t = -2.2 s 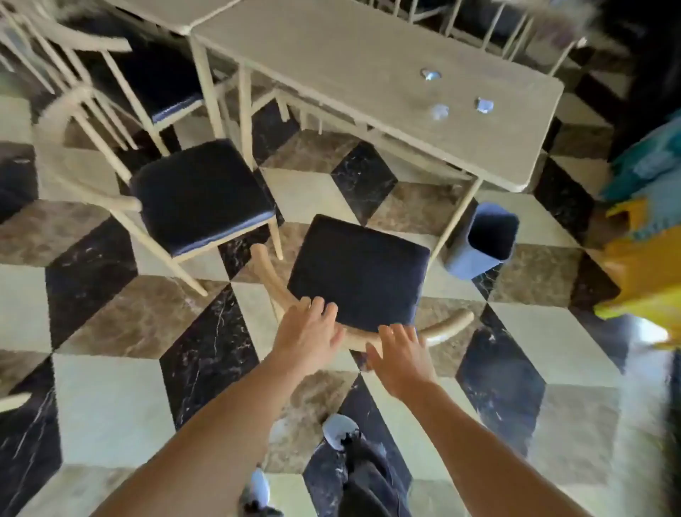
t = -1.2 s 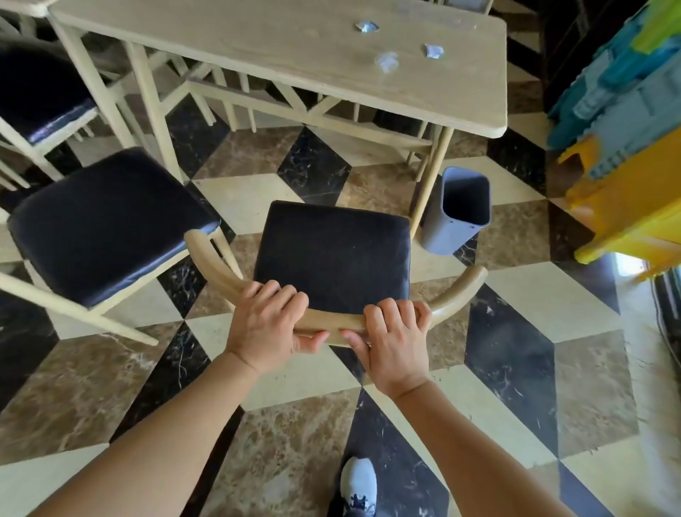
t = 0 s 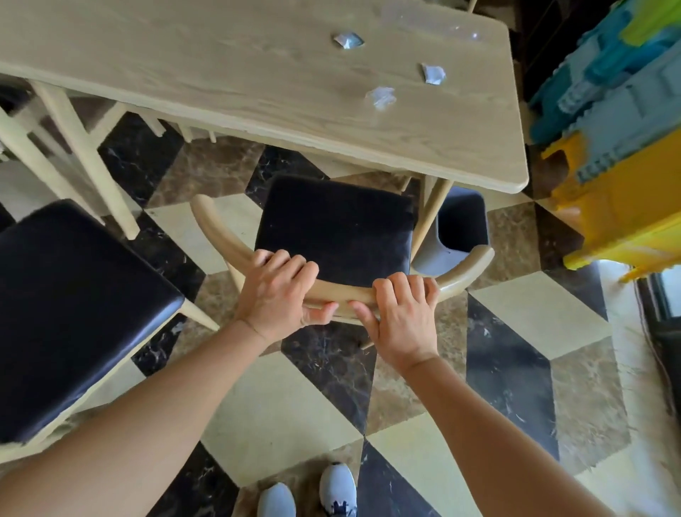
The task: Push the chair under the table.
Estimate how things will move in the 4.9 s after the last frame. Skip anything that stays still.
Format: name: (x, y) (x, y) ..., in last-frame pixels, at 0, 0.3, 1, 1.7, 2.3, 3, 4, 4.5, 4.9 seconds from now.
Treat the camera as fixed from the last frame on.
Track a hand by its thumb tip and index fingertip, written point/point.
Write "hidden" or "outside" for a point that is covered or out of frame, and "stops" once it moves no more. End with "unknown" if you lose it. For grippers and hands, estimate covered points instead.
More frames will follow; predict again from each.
wooden chair with black seat: (336, 240) (340, 218) (346, 217) (347, 220) (356, 224) stops
left hand: (335, 292)/(299, 276) (339, 257)/(306, 240) (363, 239)/(328, 227) (369, 244)/(333, 231) (319, 233)/(304, 229) outside outside outside outside
right hand: (362, 293)/(383, 294) (360, 259)/(383, 261) (383, 236)/(403, 238) (387, 240)/(405, 236) (363, 225)/(376, 234) outside outside outside outside

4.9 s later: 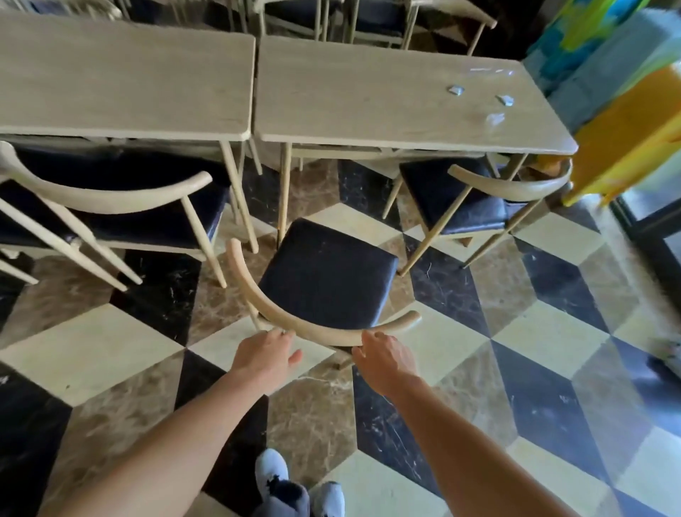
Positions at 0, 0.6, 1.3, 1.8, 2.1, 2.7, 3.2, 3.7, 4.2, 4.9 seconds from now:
wooden chair with black seat: (325, 279) (326, 282) (332, 268) (338, 253) (344, 242) (364, 219) (374, 200) (378, 180) (383, 174) (396, 168)
left hand: (303, 343)/(290, 342) (316, 330)/(295, 319) (335, 308)/(310, 298) (350, 289)/(324, 281) (360, 275)/(334, 268) (387, 246)/(362, 243) (392, 221)/(369, 219) (390, 200)/(366, 198) stops
right hand: (357, 344)/(367, 349) (336, 338)/(352, 334) (351, 311)/(367, 307) (365, 290)/(380, 286) (377, 274)/(388, 271) (401, 244)/(409, 242) (405, 222)/(412, 215) (402, 198)/(406, 194) (404, 195)/(408, 191) (407, 196)/(412, 190)

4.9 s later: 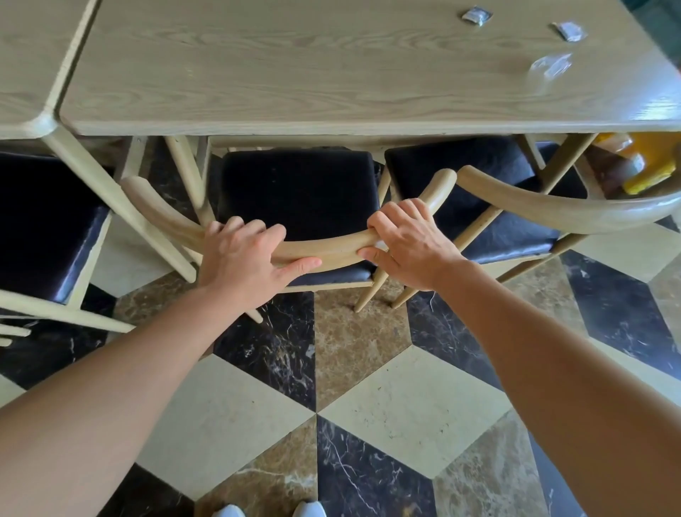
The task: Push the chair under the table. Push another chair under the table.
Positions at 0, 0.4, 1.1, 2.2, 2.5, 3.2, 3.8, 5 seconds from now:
wooden chair with black seat: (300, 211) (270, 199) stops
left hand: (315, 257)/(271, 252) (294, 246)/(270, 234) outside/(662, 271) outside outside outside outside outside
right hand: (361, 246)/(376, 227) (375, 244)/(384, 239) outside outside outside outside outside outside

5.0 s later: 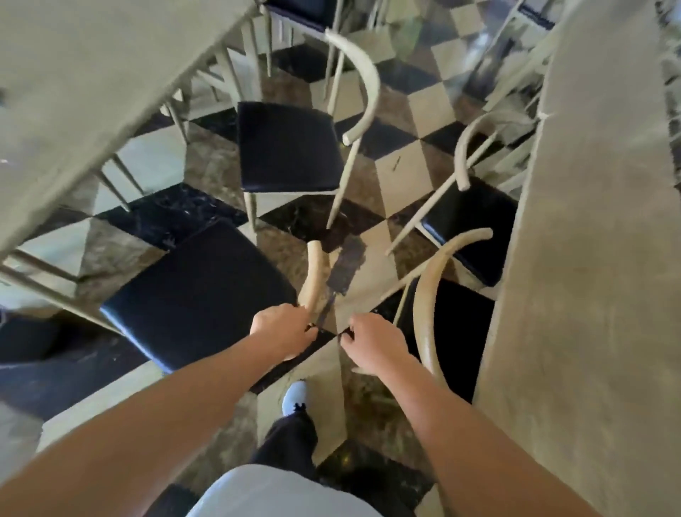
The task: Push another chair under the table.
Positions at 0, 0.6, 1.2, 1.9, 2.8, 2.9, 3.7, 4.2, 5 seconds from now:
wooden chair with black seat: (204, 298) (204, 298) (218, 307) (214, 302) (177, 274) (173, 272) (145, 256) (137, 255) (134, 258)
left hand: (314, 323)/(297, 322) (263, 398)/(243, 406) (267, 363)/(236, 367) (269, 362)/(237, 379) (222, 309)/(189, 326) (215, 305)/(184, 322) (187, 260)/(158, 280) (155, 234)/(130, 256) (149, 230)/(132, 240)
right hand: (341, 329)/(351, 329) (330, 339)/(332, 327) (287, 342)/(285, 319) (290, 342)/(296, 322) (243, 288)/(249, 272) (238, 284)/(244, 269) (207, 238)/(210, 227) (177, 215)/(182, 206) (168, 204)/(169, 192)

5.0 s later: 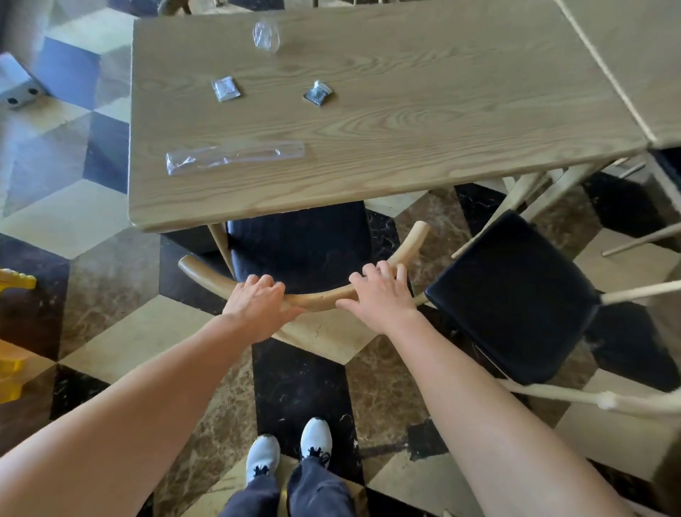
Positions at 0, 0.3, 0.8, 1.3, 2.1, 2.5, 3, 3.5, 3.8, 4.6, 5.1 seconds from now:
wooden chair with black seat: (303, 250) (320, 247) stops
wooden chair with black seat: (516, 298) (516, 298) (516, 298) (516, 298) (516, 298) (516, 298) (533, 303) (531, 299) (536, 297) (525, 276) (504, 244)
left hand: (301, 305)/(284, 295) (331, 345)/(323, 349) (498, 467)/(483, 440) outside outside outside outside outside outside outside/(631, 342) (636, 309)/(581, 303)
right hand: (339, 299)/(355, 281) (400, 353)/(413, 358) outside outside outside outside outside outside outside outside (634, 302)/(628, 287)

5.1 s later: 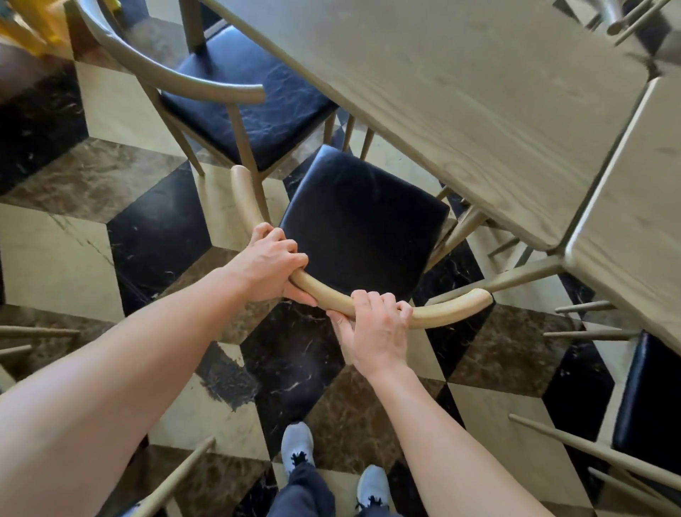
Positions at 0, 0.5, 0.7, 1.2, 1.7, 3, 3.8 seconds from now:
wooden chair with black seat: (360, 229) (362, 212) (358, 208) (352, 197) (363, 193) (361, 188) (351, 157)
left hand: (315, 298)/(304, 272) (307, 251)/(297, 231) (300, 238)/(292, 221) (290, 222)/(285, 210) (318, 211)/(306, 205) (316, 220)/(307, 206) (289, 152)/(282, 150)
right hand: (336, 310)/(355, 304) (322, 272)/(343, 268) (314, 262)/(335, 259) (312, 243)/(336, 245) (337, 236)/(364, 244) (332, 237)/(358, 240) (341, 222)/(348, 219)

